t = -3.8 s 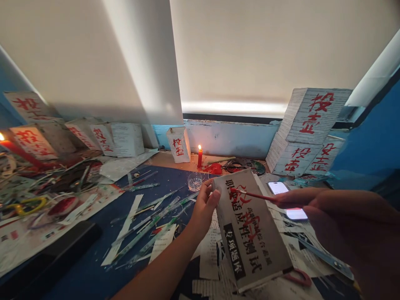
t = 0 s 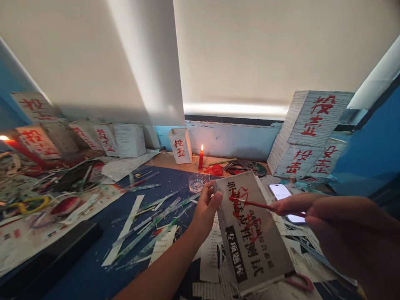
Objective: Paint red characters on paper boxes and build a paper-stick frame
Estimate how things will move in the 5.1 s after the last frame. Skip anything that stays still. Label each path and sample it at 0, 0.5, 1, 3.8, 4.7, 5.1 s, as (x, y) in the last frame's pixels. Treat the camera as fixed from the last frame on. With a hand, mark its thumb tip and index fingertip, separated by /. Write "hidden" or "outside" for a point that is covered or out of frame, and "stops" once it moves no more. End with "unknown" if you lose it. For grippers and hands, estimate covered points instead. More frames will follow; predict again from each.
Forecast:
thin red paintbrush: hidden hidden (290, 215) hidden (298, 200) (301, 200)

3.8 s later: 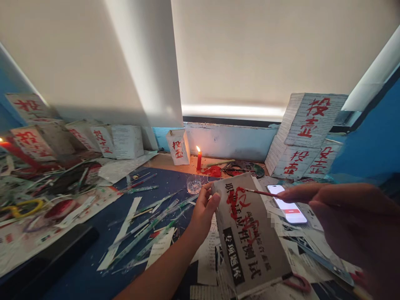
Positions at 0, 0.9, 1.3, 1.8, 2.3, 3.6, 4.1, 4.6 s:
grey printed paper box with red characters: (249, 233) (250, 234) (250, 234) (250, 234) (249, 234) (250, 234) (250, 234) (238, 222)
thin red paintbrush: hidden (293, 201) (296, 201) (296, 200) (296, 197) (296, 200) (299, 212) (310, 169)
left hand: (217, 194)/(218, 186) (216, 193)/(218, 186) (217, 193)/(217, 186) (217, 193)/(218, 187) (217, 193)/(218, 186) (217, 193)/(218, 186) (217, 193)/(217, 186) (205, 186)/(217, 182)

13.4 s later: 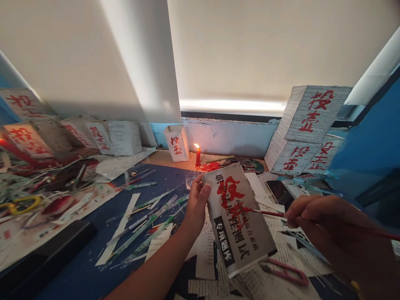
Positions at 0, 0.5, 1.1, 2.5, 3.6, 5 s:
thin red paintbrush: (309, 221) (307, 229) (308, 224) (308, 235) (309, 234) (312, 234)
right hand: (301, 223)/(307, 221) (297, 233)/(307, 232) (300, 228)/(308, 228) (294, 239)/(300, 240) (292, 234)/(299, 238) (299, 239)/(306, 239)

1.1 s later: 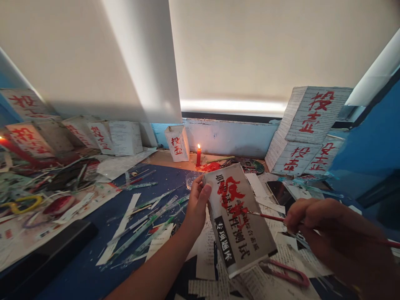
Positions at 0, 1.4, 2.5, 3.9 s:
thin red paintbrush: (309, 225) (309, 236) (309, 235) (313, 235)
right hand: (300, 229)/(308, 229) (294, 240)/(301, 241) (292, 235)/(299, 239) (299, 240)/(307, 240)

